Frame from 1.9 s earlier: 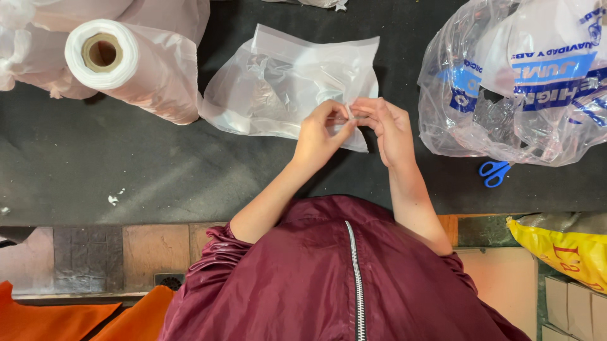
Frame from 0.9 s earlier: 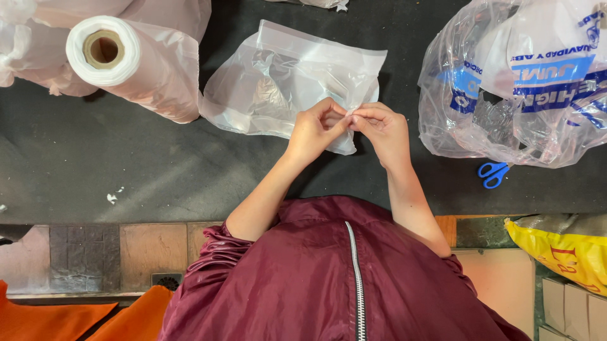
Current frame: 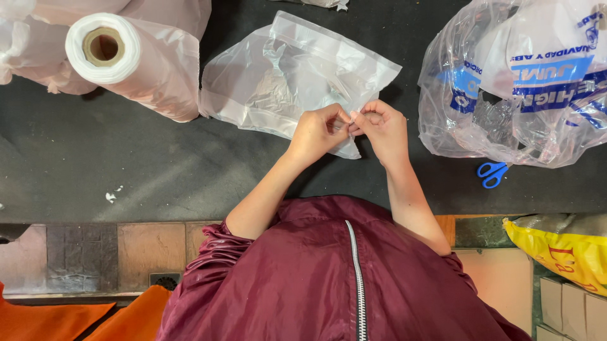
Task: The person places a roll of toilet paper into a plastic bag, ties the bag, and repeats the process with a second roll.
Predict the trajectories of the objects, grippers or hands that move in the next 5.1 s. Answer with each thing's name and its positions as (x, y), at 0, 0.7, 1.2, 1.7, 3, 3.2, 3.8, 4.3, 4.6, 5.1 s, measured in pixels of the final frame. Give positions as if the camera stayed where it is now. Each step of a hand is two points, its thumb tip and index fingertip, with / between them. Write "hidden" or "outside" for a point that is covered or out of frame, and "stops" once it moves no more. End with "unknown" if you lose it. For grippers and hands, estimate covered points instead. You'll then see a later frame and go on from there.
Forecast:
translucent plastic bag: (296, 81) (282, 92) stops
left hand: (348, 126)/(348, 125) (351, 106)/(349, 104) (354, 118)/(355, 105) (355, 111)/(358, 106) (353, 110)/(353, 111) (352, 111)/(354, 112) (352, 111)/(353, 112) (359, 117)/(352, 113) (347, 114)/(351, 113) (347, 108)/(347, 110)
right hand: (351, 114)/(356, 115) (344, 130)/(353, 131) (358, 112)/(358, 101) (361, 113)/(359, 103) (357, 113)/(357, 103) (361, 108)/(360, 106) (359, 109)/(359, 109) (365, 109)/(364, 108) (364, 110)/(361, 107) (366, 115)/(360, 109)

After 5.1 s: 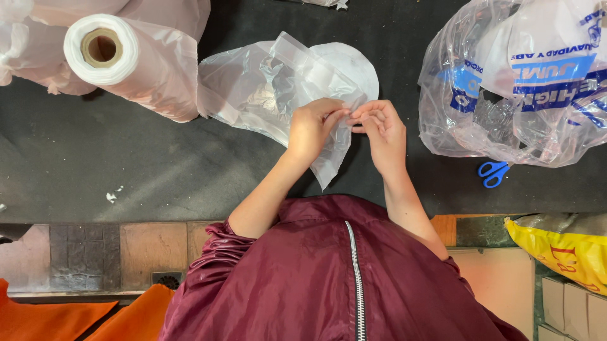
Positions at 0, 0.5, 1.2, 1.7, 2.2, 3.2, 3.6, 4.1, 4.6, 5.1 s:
translucent plastic bag: (281, 93) (281, 93) (281, 93) (281, 92) (286, 105) (279, 112) (276, 112) (276, 111) (276, 108) (281, 102)
left hand: (347, 108)/(347, 111) (350, 111)/(341, 111) (345, 108)/(346, 107) (330, 94)/(346, 106) (357, 118)/(358, 106) (352, 103)/(349, 107) (347, 101)/(342, 107) (348, 105)/(343, 109) (357, 120)/(343, 125) (340, 110)/(338, 119)
right hand: (366, 116)/(359, 110) (361, 130)/(364, 122) (355, 124)/(360, 127) (351, 122)/(351, 122) (360, 135)/(360, 137) (345, 123)/(348, 127) (352, 121)/(357, 116) (356, 116)/(351, 119) (355, 117)/(352, 112) (362, 109)/(360, 112)

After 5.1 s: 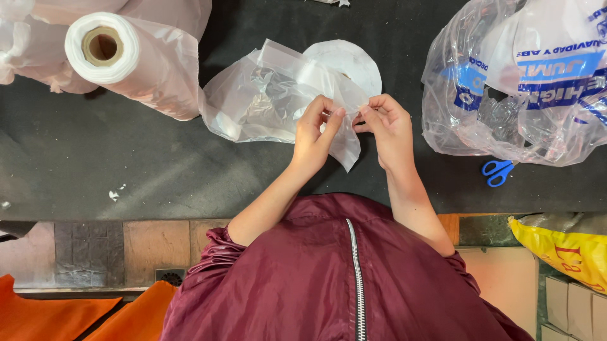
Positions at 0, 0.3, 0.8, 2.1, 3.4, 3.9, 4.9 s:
translucent plastic bag: (283, 100) (283, 101) (289, 93) (333, 79) (328, 96) (334, 95) (329, 103)
left hand: (342, 108)/(340, 117) (345, 110)/(342, 119) (323, 99)/(325, 102) (272, 97)/(275, 93) (303, 103)/(281, 89) (266, 90)/(259, 75) (292, 105)/(306, 99)
right hand: (364, 107)/(362, 110) (352, 119)/(358, 120) (368, 114)/(371, 116) (420, 98)/(433, 73) (374, 102)/(394, 127) (394, 115)/(425, 128) (365, 132)/(379, 126)

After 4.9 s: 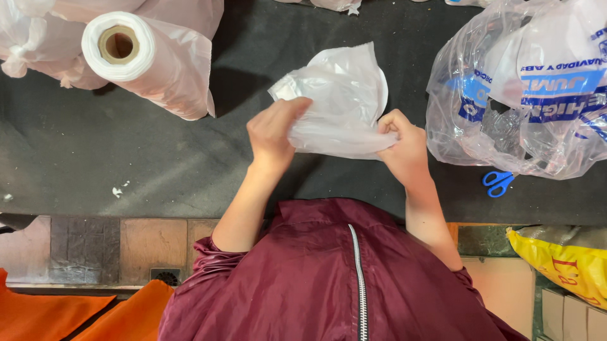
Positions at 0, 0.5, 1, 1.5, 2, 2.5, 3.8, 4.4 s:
translucent plastic bag: (337, 109) (346, 108) (348, 121) (339, 123) (353, 122) (361, 114) (345, 95) (289, 89)
left hand: (300, 110)/(314, 104) (296, 119)/(299, 111) (289, 111)/(286, 108) (290, 112)/(287, 97) (298, 132)/(298, 84) (335, 116)/(347, 105) (306, 110)/(306, 82) (232, 84)/(255, 74)
right hand: (370, 139)/(384, 134) (413, 106)/(423, 132) (408, 126)/(432, 127) (381, 141)/(395, 130) (401, 119)/(414, 129) (348, 139)/(340, 137) (324, 114)/(344, 106) (404, 109)/(396, 87)

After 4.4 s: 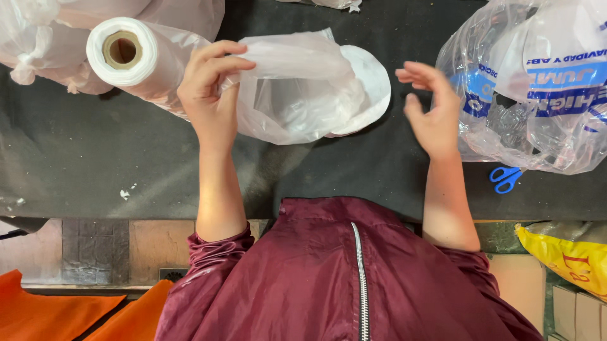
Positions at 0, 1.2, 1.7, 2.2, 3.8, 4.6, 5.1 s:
translucent plastic bag: (292, 85) (317, 119) (348, 106) (346, 102) (353, 94) (338, 91) (342, 91)
white toilet paper roll: (351, 89) (396, 152) (338, 141) (344, 128) (351, 88) (350, 72) (350, 72)
left hand: (236, 82)/(258, 71) (297, 101)/(317, 77) (322, 126)/(345, 110) (290, 119)/(301, 101) (362, 157)/(364, 120) (286, 134)/(278, 142) (292, 140)/(279, 148)
right hand: (409, 103)/(400, 82) (426, 193)/(422, 168) (330, 180)/(327, 149) (334, 169)/(331, 133) (337, 115)/(340, 95) (317, 146)/(318, 137) (384, 120)/(392, 120)

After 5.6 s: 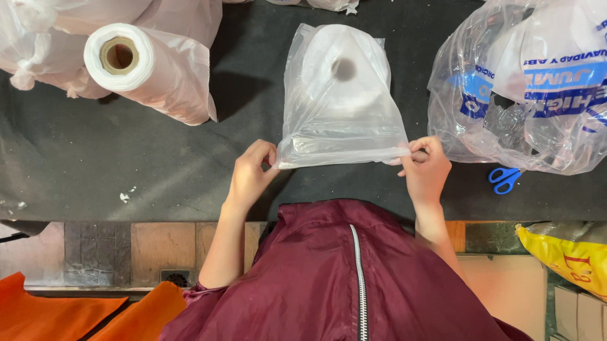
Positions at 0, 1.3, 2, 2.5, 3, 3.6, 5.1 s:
translucent plastic bag: (341, 102) (342, 116) (338, 121) (339, 121) (338, 92) (335, 93) (339, 99)
white toilet paper roll: (343, 72) (343, 72) (343, 72) (343, 72) (343, 83) (342, 88) (342, 100)
left hand: (284, 162)/(271, 167) (331, 201)/(344, 166) (262, 185)/(258, 187) (318, 178)/(334, 164) (293, 124)/(294, 110) (316, 146)/(305, 158) (294, 111)/(294, 116)
right hand: (404, 151)/(416, 153) (382, 168)/(402, 124) (404, 191)/(415, 202) (395, 166)/(419, 141) (360, 136)/(355, 136) (365, 125)/(366, 126) (288, 87)/(299, 97)

